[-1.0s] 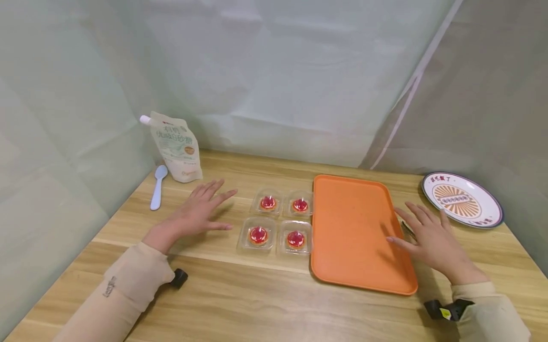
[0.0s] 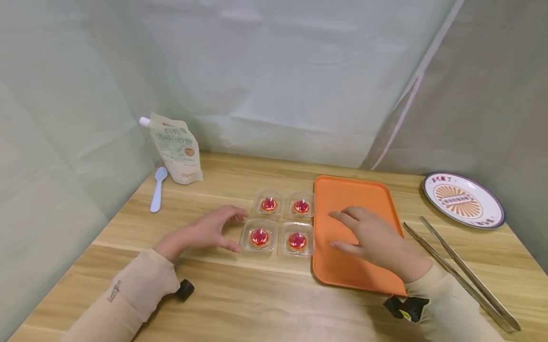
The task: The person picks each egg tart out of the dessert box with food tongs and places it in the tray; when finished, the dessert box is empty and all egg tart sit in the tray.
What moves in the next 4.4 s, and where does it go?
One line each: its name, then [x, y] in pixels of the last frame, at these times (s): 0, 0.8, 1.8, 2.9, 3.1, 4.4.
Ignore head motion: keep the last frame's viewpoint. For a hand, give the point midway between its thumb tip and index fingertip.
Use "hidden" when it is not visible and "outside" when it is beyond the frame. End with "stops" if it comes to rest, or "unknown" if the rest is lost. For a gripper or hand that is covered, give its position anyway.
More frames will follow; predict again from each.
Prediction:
left hand: [235, 233] [238, 237] [238, 240] [238, 240] [238, 238] [257, 238]
right hand: [322, 230] [272, 231] [238, 238] [242, 232] [243, 227] [266, 231]

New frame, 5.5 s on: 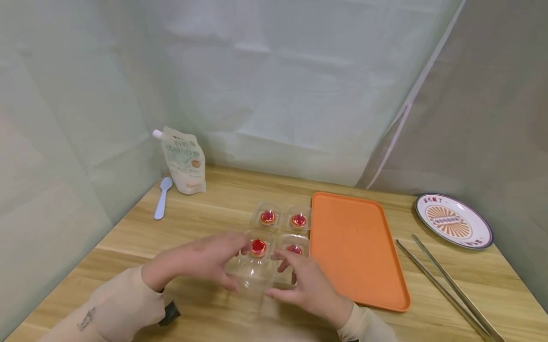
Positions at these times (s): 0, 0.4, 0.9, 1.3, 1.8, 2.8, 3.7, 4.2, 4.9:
clear plastic dessert box lid: [254, 271] [248, 282] [246, 282] stops
left hand: [235, 272] [229, 279] [227, 283] [225, 279] [227, 270] [260, 250] [273, 248] stops
right hand: [259, 273] [253, 281] [249, 285] [249, 282] [253, 279] [284, 247] [279, 247] [277, 247] [280, 240]

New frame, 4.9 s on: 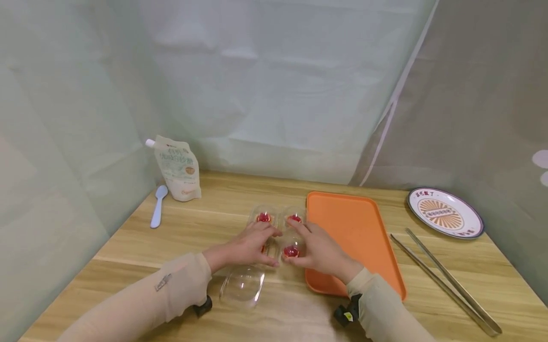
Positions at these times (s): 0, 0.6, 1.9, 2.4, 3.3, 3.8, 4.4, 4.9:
clear plastic dessert box lid: [292, 247] [293, 244] [299, 264] [292, 274] [287, 287] stops
left hand: [271, 251] [271, 250] [283, 268] [274, 276] [271, 285] [270, 289] [269, 280] [258, 259]
right hand: [276, 241] [291, 243] [299, 262] [295, 273] [291, 287] [291, 288] [292, 285] [297, 266]

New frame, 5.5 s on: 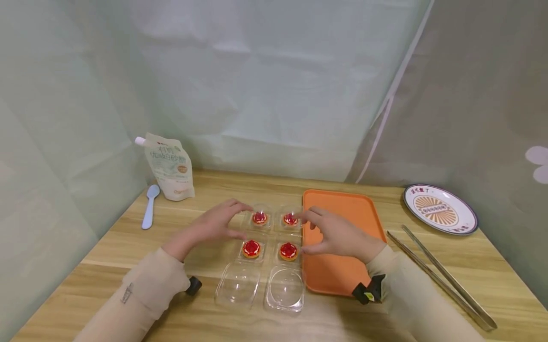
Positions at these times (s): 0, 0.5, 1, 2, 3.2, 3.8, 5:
clear plastic dessert box lid: [259, 217] [259, 217] [259, 217] [258, 215] [261, 204] [273, 195] [262, 197]
left hand: [240, 224] [236, 213] [240, 214] [240, 217] stops
right hand: [288, 234] [269, 214] [251, 211] [242, 215] [246, 202] [262, 195] [261, 191]

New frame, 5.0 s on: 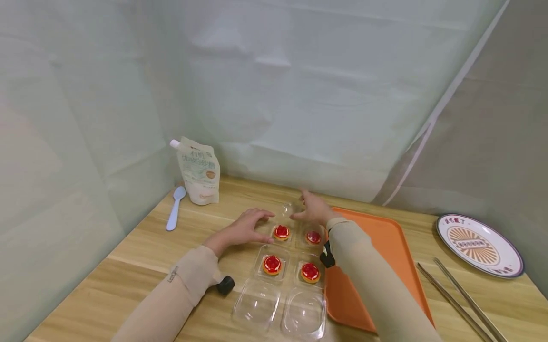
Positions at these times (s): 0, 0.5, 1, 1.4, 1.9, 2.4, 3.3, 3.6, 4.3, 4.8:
clear plastic dessert box lid: [313, 236] [313, 236] [313, 236] [313, 236] [313, 236] [313, 236] [314, 235] [313, 234] [314, 231] [319, 225]
left hand: [265, 228] [265, 229] [265, 229] [265, 227] [274, 222] [282, 223] [293, 232] stops
right hand: [285, 203] [284, 207] [283, 206] [288, 204] [293, 203] [299, 210] [299, 233] [298, 232] [297, 228] [306, 222]

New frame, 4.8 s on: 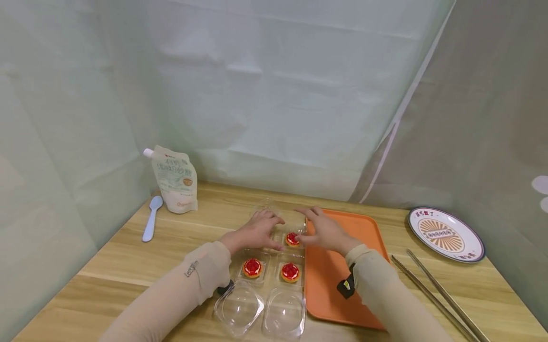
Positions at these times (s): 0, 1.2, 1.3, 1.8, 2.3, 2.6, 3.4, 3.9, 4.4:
clear plastic dessert box lid: [298, 226] [318, 215] [316, 214] [305, 212] [295, 216] stops
left hand: [276, 237] [276, 236] [276, 237] [276, 237] [276, 237] [276, 236] [276, 236] [274, 234] [272, 226]
right hand: [285, 224] [301, 210] [301, 208] [296, 205] [292, 210] [291, 212] [290, 212] [292, 211] [295, 206]

